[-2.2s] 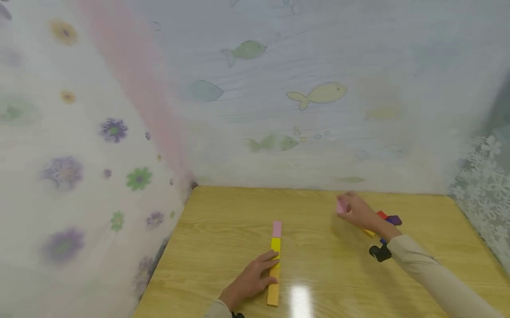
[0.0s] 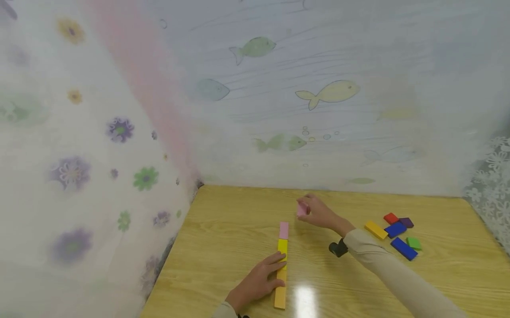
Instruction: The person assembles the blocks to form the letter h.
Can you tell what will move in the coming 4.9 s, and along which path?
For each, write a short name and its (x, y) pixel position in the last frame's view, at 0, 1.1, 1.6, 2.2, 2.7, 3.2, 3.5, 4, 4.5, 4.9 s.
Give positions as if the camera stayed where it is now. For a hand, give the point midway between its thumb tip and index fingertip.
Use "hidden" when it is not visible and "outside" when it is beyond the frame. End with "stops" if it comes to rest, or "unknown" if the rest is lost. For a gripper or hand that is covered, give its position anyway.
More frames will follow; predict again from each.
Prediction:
pink rectangular block: (301, 209) (289, 211) (285, 214) stops
right hand: (295, 209) (284, 208) (280, 211) (278, 214) (279, 216) (279, 216) (279, 215) (281, 212) (287, 210) (293, 211)

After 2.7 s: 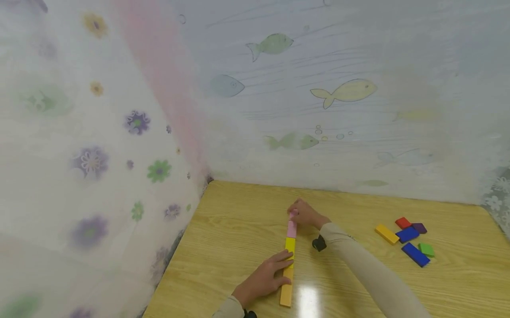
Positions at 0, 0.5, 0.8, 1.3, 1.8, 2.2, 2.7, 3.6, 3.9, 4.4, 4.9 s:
right hand: (287, 215) (288, 214) (288, 213) (290, 210) (296, 209) (302, 210) (312, 214) (335, 224) (344, 227) (362, 230) (380, 235)

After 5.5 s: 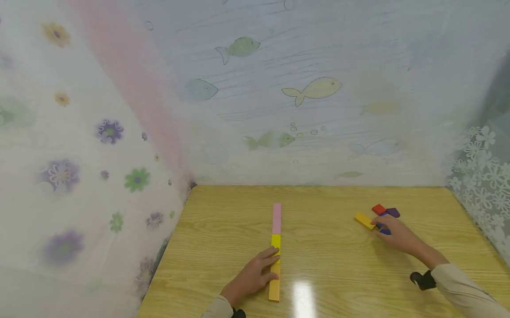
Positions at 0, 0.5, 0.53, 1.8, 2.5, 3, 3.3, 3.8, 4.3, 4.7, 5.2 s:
blue rectangular block: (385, 231) (389, 235) (389, 235) (389, 245) (365, 246) (343, 254) (334, 262) (327, 274) (322, 283) (316, 287) (313, 290)
right hand: (370, 229) (380, 236) (381, 236) (379, 245) (355, 245) (335, 255) (325, 263) (319, 275) (313, 285) (307, 290) (303, 291)

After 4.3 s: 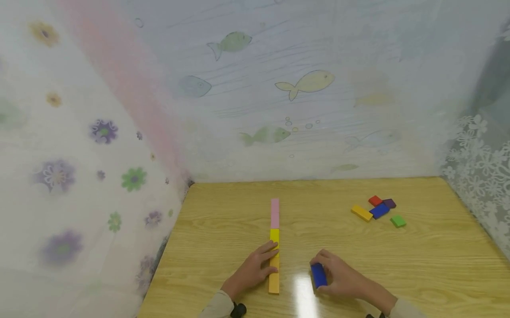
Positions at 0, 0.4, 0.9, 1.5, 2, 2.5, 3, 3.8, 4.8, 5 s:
blue rectangular block: (319, 275) (313, 279) (311, 282) stops
right hand: (310, 277) (305, 282) (301, 283) (301, 284) (300, 284) (301, 283) (302, 284) (310, 271) (334, 245) (339, 242)

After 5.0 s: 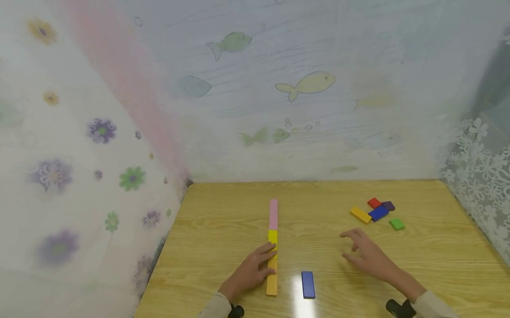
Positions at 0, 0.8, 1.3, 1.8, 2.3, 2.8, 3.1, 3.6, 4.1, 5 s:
blue rectangular block: (379, 213) (379, 213) (379, 213) (379, 213) (377, 214) (377, 213) (379, 213) (380, 213) (374, 215) (355, 221)
right hand: (337, 245) (355, 231) (362, 221) (372, 215) (375, 216) (373, 215) (375, 215) (375, 216) (369, 218) (351, 224)

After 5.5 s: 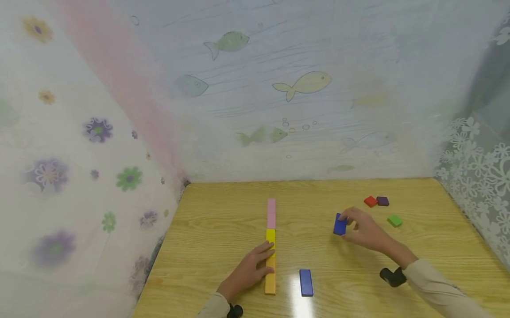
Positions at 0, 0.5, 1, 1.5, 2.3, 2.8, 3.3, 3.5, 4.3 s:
blue rectangular block: (340, 224) (330, 230) (323, 235) (317, 241) (311, 250) (308, 254) (305, 256) stops
right hand: (337, 228) (328, 234) (321, 240) (315, 246) (309, 256) (306, 260) (302, 262) stops

